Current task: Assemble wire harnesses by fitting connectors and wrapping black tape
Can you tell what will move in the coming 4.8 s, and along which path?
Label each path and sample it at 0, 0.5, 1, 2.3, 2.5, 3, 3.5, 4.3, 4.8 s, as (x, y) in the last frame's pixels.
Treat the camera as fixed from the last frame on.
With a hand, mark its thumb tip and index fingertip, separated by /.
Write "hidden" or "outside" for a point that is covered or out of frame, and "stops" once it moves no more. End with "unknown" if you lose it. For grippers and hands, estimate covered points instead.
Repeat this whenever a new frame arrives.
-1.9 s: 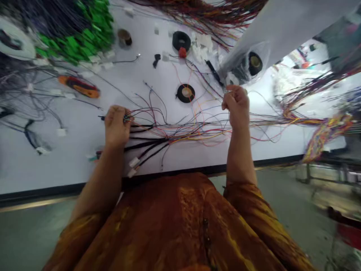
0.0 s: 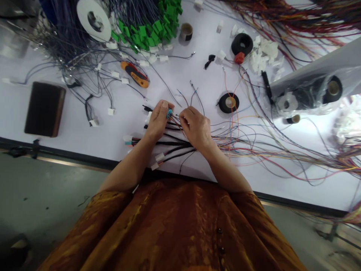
multicolored wire harness: (196, 148) (195, 147) (201, 145) (208, 152) (208, 152) (195, 145) (195, 144) (198, 147) (208, 165)
white rectangular connector: hidden hidden hidden (235, 162) (220, 163) (222, 144) (221, 138) (221, 135) (219, 141)
left hand: (166, 100)/(172, 109) (172, 103)/(176, 114) (168, 108)/(166, 107) (199, 137)/(201, 128) (223, 168)/(222, 165) (224, 145)/(222, 144) (223, 141)/(221, 140) (222, 136)/(220, 136) (222, 140)/(218, 140)
right hand: (181, 116)/(179, 122) (177, 115)/(176, 120) (222, 93)/(216, 96) (238, 167)/(237, 166) (224, 168)/(220, 166) (240, 144)/(235, 137) (242, 143)/(240, 148) (335, 177)/(288, 173) (319, 192)/(286, 189)

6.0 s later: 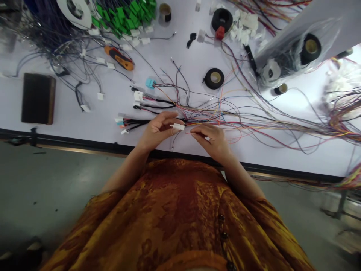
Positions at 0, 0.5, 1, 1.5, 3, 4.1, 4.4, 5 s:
white rectangular connector: (178, 126) (177, 125) (179, 126) (179, 128) (174, 119) (174, 107) (177, 108) hidden
left hand: (179, 131)/(178, 117) (178, 130)/(177, 116) (180, 132)/(178, 117) (182, 134)/(179, 119) (173, 116)/(175, 117) (173, 105)/(174, 107) (175, 106)/(177, 108) (173, 109)/(176, 105)
right hand: (192, 134)/(189, 136) (192, 130)/(191, 135) (194, 131)/(192, 137) (194, 132)/(192, 138) (227, 102)/(220, 101) (256, 81)/(253, 92) (230, 97)/(226, 97) (199, 106)/(194, 108)

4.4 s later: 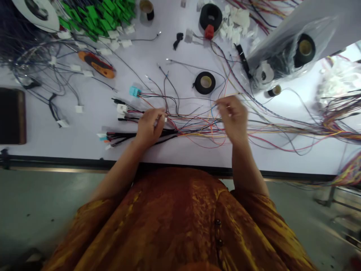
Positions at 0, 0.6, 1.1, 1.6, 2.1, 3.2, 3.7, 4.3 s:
white rectangular connector: (165, 119) hidden hidden hidden hidden hidden (150, 110) (153, 108)
left hand: (163, 118)/(165, 119) (161, 120)/(165, 114) (163, 122)/(167, 119) (165, 121)/(168, 121) (164, 121)/(166, 120) (164, 120)/(165, 115) (147, 98)/(154, 100) (150, 105)/(152, 102)
right hand: (220, 107)/(216, 107) (189, 114)/(185, 116) (191, 115)/(189, 117) (173, 114)/(174, 118) (179, 115)/(176, 117) (174, 115)/(169, 114) (179, 101)/(177, 103) (165, 111)/(168, 116)

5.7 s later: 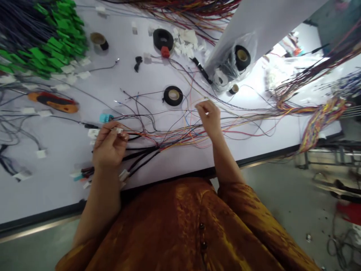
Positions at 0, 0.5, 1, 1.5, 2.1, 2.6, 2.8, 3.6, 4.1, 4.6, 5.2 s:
multicolored wire harness: (159, 147) (160, 148) (159, 147) (159, 148) (160, 148) (159, 149) (159, 148) (160, 147) (160, 149) (151, 152) (150, 150)
white rectangular connector: (119, 131) (116, 132) (116, 132) (117, 132) (115, 132) (115, 132) (116, 132) (126, 129) (127, 128) (127, 137) (119, 133)
left hand: (122, 130)/(116, 125) (117, 132)/(112, 123) (118, 134)/(113, 125) (118, 133)/(113, 125) (116, 135)/(112, 123) (117, 135)/(112, 123) (117, 134)/(115, 122) (127, 128)/(121, 118) (127, 128)/(122, 120) (127, 138)/(123, 129) (116, 132)/(119, 129)
right hand: (195, 110)/(194, 114) (192, 127)/(189, 126) (190, 129)/(189, 128) (194, 129)/(193, 124) (200, 128)/(197, 126) (198, 135)/(194, 136) (199, 134)/(197, 134) (244, 125)/(229, 137) (282, 123)/(263, 134) (126, 118)/(124, 118) (128, 129)/(131, 132)

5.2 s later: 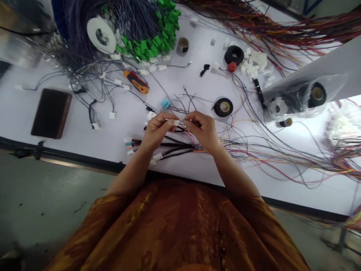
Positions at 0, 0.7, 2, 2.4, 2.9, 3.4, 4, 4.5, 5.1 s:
light blue connector: (166, 104) (166, 104) (166, 101) (162, 105) (154, 108) (168, 104) (169, 102) (168, 104) (165, 104)
white rectangular connector: (175, 123) (176, 122) (169, 93) (164, 97) (155, 101) (172, 95) (171, 93) (171, 94) (165, 94)
left hand: (175, 122)/(176, 119) (175, 121)/(175, 118) (168, 110)/(168, 99) (177, 99)/(169, 107) (167, 98)/(162, 103) (187, 114)/(183, 121) (184, 115)/(177, 126) stops
right hand: (184, 122)/(185, 126) (189, 122)/(191, 129) (176, 99)/(176, 106) (170, 111)/(170, 111) (181, 127)/(178, 132) (184, 123)/(182, 128) (169, 88)/(170, 97) (168, 87)/(168, 96) (181, 120)/(181, 126)

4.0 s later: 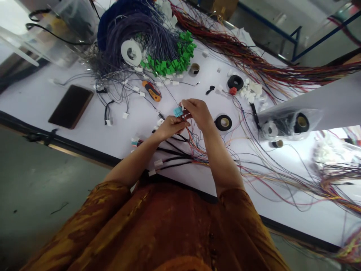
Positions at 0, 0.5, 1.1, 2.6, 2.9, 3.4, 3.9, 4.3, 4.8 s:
light blue connector: (178, 111) (177, 113) (174, 113) (167, 120) stops
white rectangular connector: (182, 105) (182, 105) (177, 104) (168, 110) stops
red connector with wires: (233, 91) (233, 91) (233, 91) (233, 91) (230, 87) (209, 114) stops
translucent white connector with wires: (220, 89) (220, 89) (220, 89) (220, 89) (220, 89) (220, 89) (206, 87) (201, 94) (242, 100)
small black tape scrap: (210, 90) (210, 90) (210, 90) (210, 90) (210, 90) (210, 90) (224, 89) (222, 90) (221, 92)
left hand: (190, 124)/(182, 132) (190, 125)/(184, 133) (188, 123)/(182, 131) (181, 129)/(180, 130) stops
right hand: (181, 100)/(180, 107) (181, 99)/(179, 107) (187, 128)/(185, 133) (242, 105)/(238, 102) (236, 96)/(235, 96) (225, 102)/(225, 93) (235, 96)/(227, 94) (223, 98)/(223, 98) (258, 83)/(254, 82)

